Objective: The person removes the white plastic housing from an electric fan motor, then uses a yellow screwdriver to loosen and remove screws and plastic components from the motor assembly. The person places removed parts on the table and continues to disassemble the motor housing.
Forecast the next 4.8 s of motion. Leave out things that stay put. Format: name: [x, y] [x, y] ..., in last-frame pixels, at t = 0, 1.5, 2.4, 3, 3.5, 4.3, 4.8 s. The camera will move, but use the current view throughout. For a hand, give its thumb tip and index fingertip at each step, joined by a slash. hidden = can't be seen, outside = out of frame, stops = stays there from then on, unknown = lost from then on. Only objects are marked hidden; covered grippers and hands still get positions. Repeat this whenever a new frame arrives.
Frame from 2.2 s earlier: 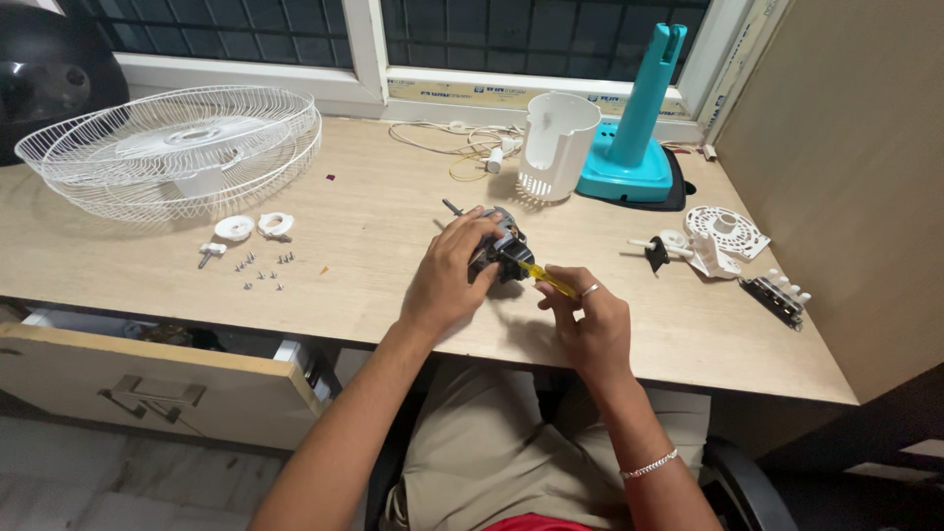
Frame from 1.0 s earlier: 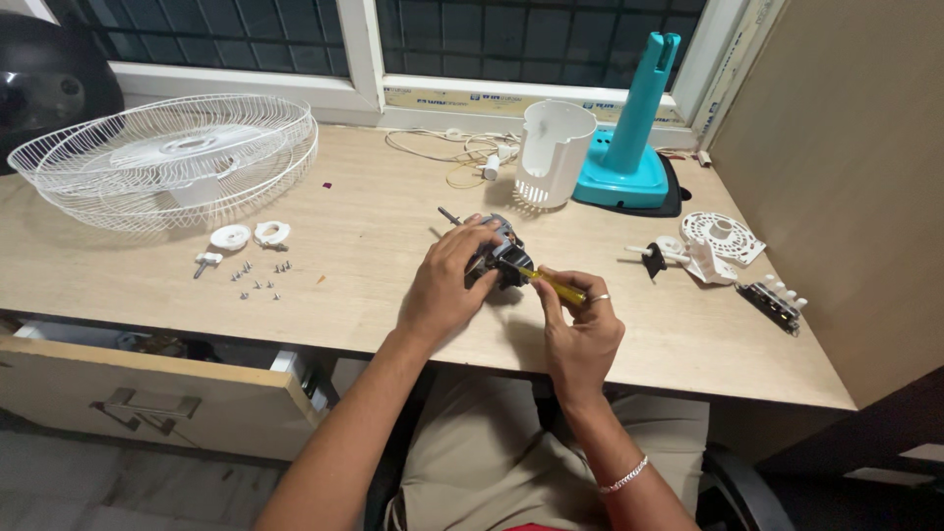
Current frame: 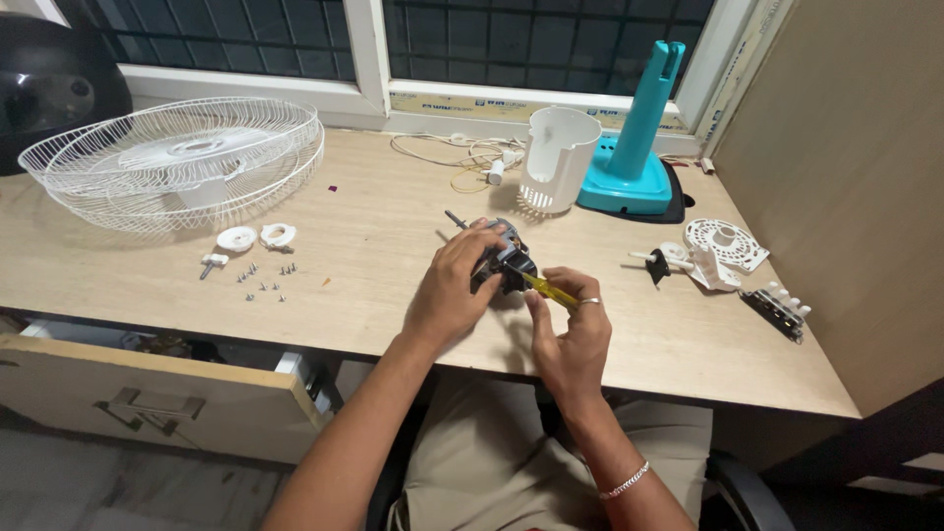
left hand: [501, 280]/[502, 248] [498, 287]/[502, 244] [498, 283]/[498, 232] [500, 282]/[477, 223] [499, 279]/[486, 239] stops

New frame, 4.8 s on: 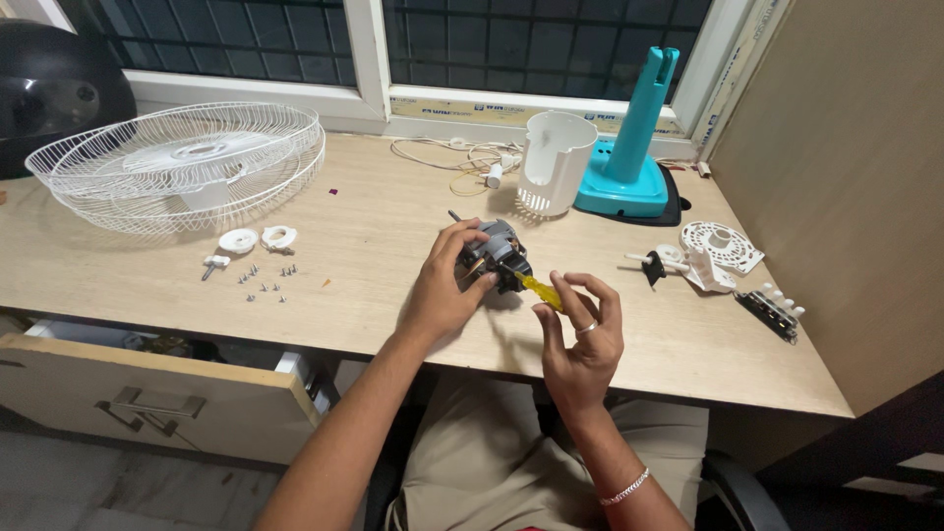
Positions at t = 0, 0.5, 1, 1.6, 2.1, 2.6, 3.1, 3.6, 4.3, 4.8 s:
yellow screwdriver: [538, 291] [538, 289] [543, 287] [575, 286] [575, 279] [550, 283] stops
left hand: [494, 279]/[485, 240] [495, 279]/[484, 240] [493, 280]/[501, 263] stops
right hand: [537, 305]/[552, 274] [547, 303]/[558, 276] [556, 300]/[561, 280] [597, 286]/[601, 280] [592, 291]/[599, 281] [560, 294]/[568, 284] [554, 296]/[562, 282] [555, 300]/[573, 274] [554, 300]/[572, 267] [565, 306]/[571, 274]

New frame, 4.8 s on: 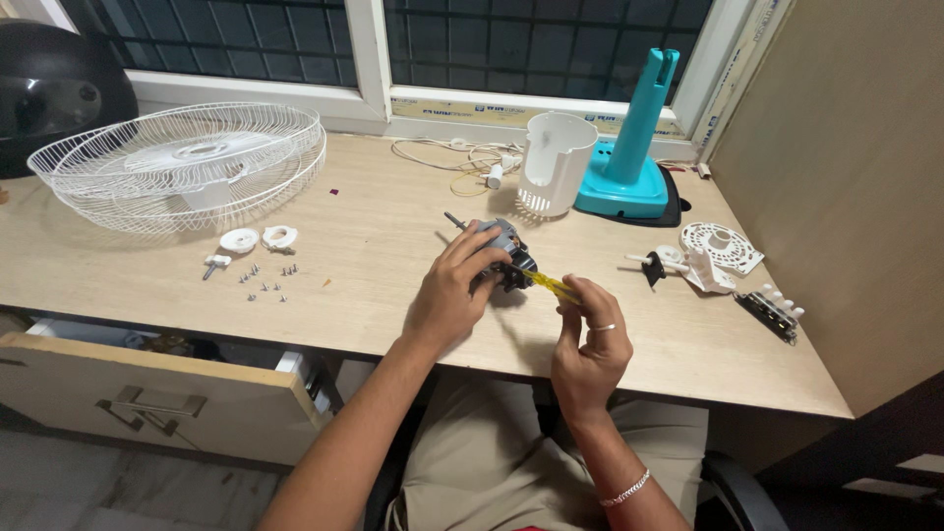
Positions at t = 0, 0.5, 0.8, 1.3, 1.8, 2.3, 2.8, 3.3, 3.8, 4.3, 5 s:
yellow screwdriver: [547, 283] [545, 284] [545, 282] [545, 288] [541, 287] [548, 283] [548, 282] [544, 285] [547, 284] [545, 287] [609, 281]
right hand: [567, 307]/[573, 275] [556, 303]/[570, 275] [563, 305]/[570, 274] [551, 305]/[560, 281] [548, 305]/[556, 278] [554, 307]/[567, 274] [568, 307]/[576, 271] [554, 303]/[563, 277] [557, 307]/[562, 278] [565, 301]/[568, 281] [604, 292]/[617, 278]

